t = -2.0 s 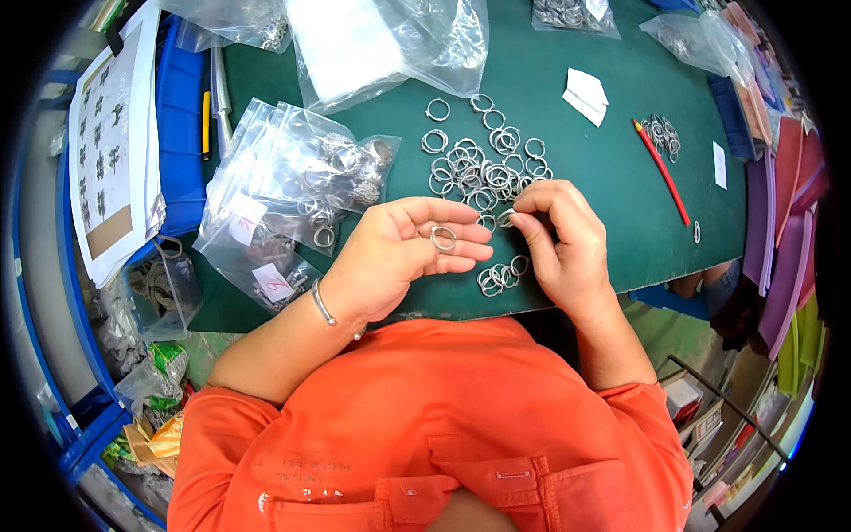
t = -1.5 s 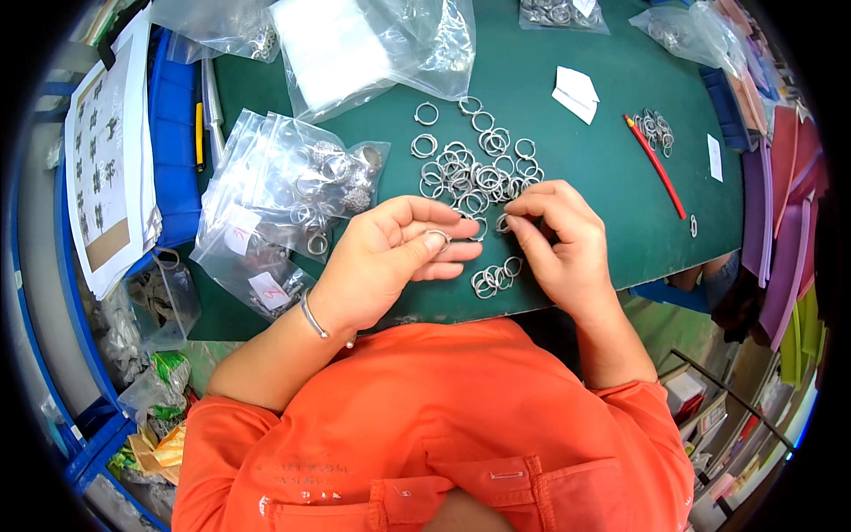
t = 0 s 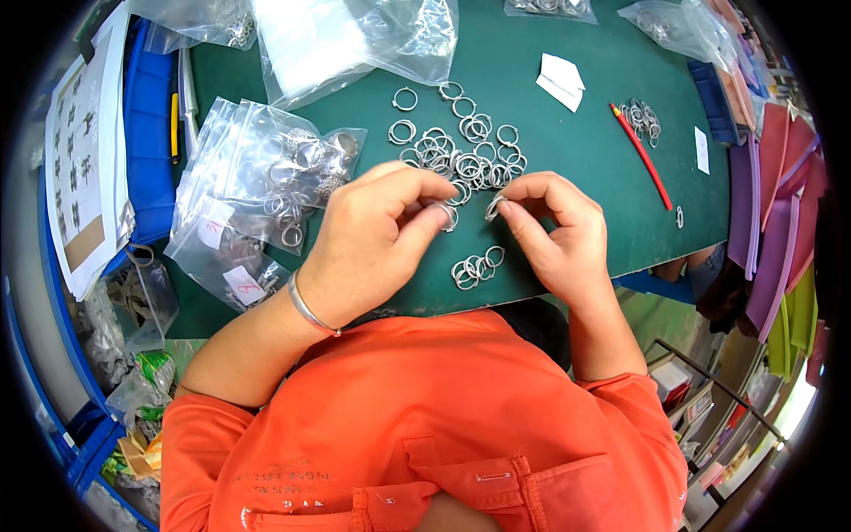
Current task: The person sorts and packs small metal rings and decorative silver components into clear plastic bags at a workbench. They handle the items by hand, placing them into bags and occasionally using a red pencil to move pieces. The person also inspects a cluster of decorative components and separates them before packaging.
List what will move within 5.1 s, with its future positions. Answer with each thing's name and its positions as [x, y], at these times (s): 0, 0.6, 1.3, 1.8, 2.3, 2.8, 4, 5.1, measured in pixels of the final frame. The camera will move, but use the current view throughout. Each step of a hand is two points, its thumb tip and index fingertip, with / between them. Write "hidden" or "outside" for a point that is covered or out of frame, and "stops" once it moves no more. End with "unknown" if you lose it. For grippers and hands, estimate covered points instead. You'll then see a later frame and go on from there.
clear plastic zip bag: [408, 33] [408, 33] [408, 33] [408, 33] [408, 33] [408, 33] [571, 109] [486, 122]
silver ring: [445, 215] [471, 221] [430, 190] [418, 185] [420, 230] [422, 235] hidden hidden
silver ring: [495, 207] [484, 230] [482, 221] [495, 224] [472, 243] [480, 227] hidden hidden
left hand: [434, 216]/[443, 199] [457, 231]/[461, 212] [441, 212]/[443, 198] [427, 210]/[433, 205] [412, 254]/[419, 238] [414, 227]/[419, 212] [466, 142]/[481, 107] [380, 92]/[387, 38]
right hand: [502, 206]/[508, 198] [489, 223]/[487, 208] [494, 218]/[490, 192] [506, 226]/[501, 205] [472, 238]/[472, 222] [491, 235]/[494, 225] [672, 166]/[672, 131] [611, 121]/[585, 90]

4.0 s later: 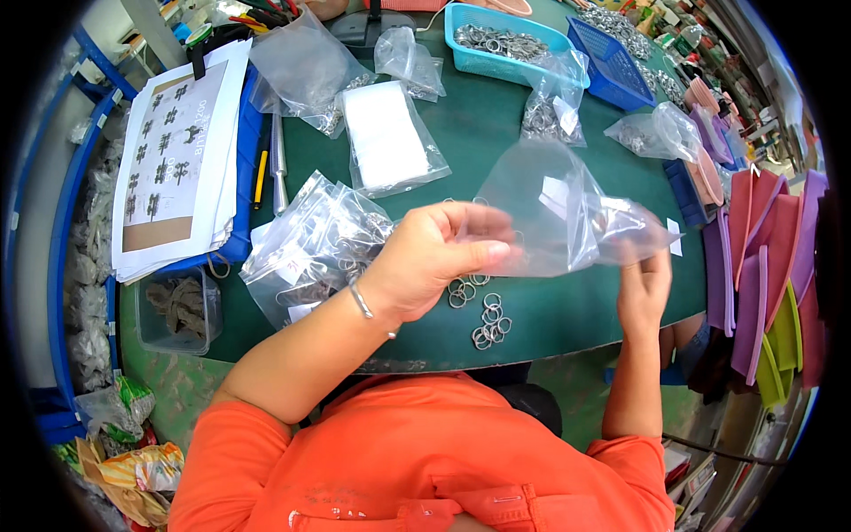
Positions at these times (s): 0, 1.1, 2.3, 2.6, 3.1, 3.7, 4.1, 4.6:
clear plastic zip bag: [558, 215] [516, 223] [458, 246] [498, 328] [380, 367] [367, 376] [364, 359] [416, 368]
left hand: [497, 233]/[505, 214] [458, 198]/[458, 166] [399, 221]/[395, 174] [432, 400]/[438, 369] [354, 391]/[339, 374] [342, 383]/[337, 365] [344, 370]/[336, 352] [378, 381]/[392, 371]
right hand: [630, 246]/[632, 222] [584, 220]/[567, 203] [515, 320]/[517, 310] [536, 366]/[526, 358] [590, 220]/[601, 199] [588, 214]/[596, 217] [570, 247]/[579, 251] [492, 342]/[498, 314]

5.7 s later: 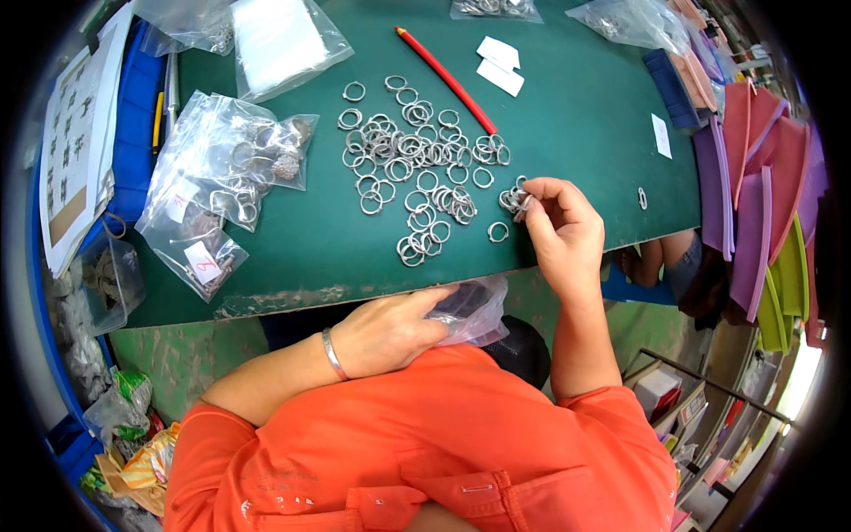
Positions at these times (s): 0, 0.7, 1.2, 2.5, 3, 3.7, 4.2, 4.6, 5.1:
bunch of ornate silver rings: [515, 201] [507, 195] [506, 216] [496, 220] [499, 229] [489, 264] [472, 303] stops
left hand: [432, 336]/[435, 334] [435, 337]/[436, 333] [433, 336]/[434, 333] [438, 346]/[445, 338] [451, 341]/[464, 330] [450, 341]/[458, 334] [449, 341]/[457, 333] [452, 340]/[452, 334] [452, 340]/[449, 333]
right hand: [526, 198]/[525, 189] [510, 203]/[509, 192] [518, 217]/[513, 204] [505, 241]/[506, 230] [508, 257]/[505, 223] [501, 267]/[504, 257] [502, 237]/[503, 225] [472, 218]/[476, 197] [473, 225]/[476, 195]

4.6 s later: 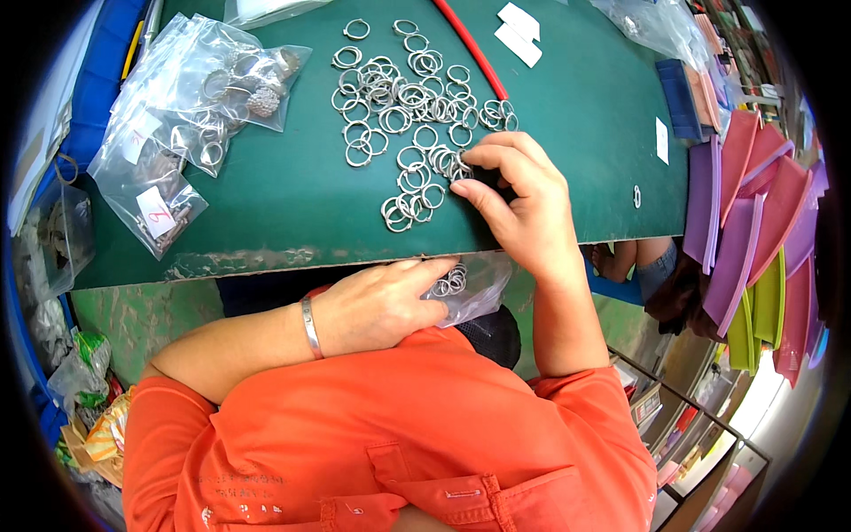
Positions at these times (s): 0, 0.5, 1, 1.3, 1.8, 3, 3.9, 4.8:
clear plastic zip bag: [471, 289] [470, 288] [470, 288] [469, 289] [466, 290] [466, 290] [450, 304] [465, 287]
right hand: [467, 187]/[475, 165] [466, 194]/[475, 162] [465, 185]/[467, 154] [453, 184]/[451, 149] [449, 186]/[435, 169] [453, 208]/[440, 178] [439, 268]/[424, 261] [478, 192]/[478, 153]

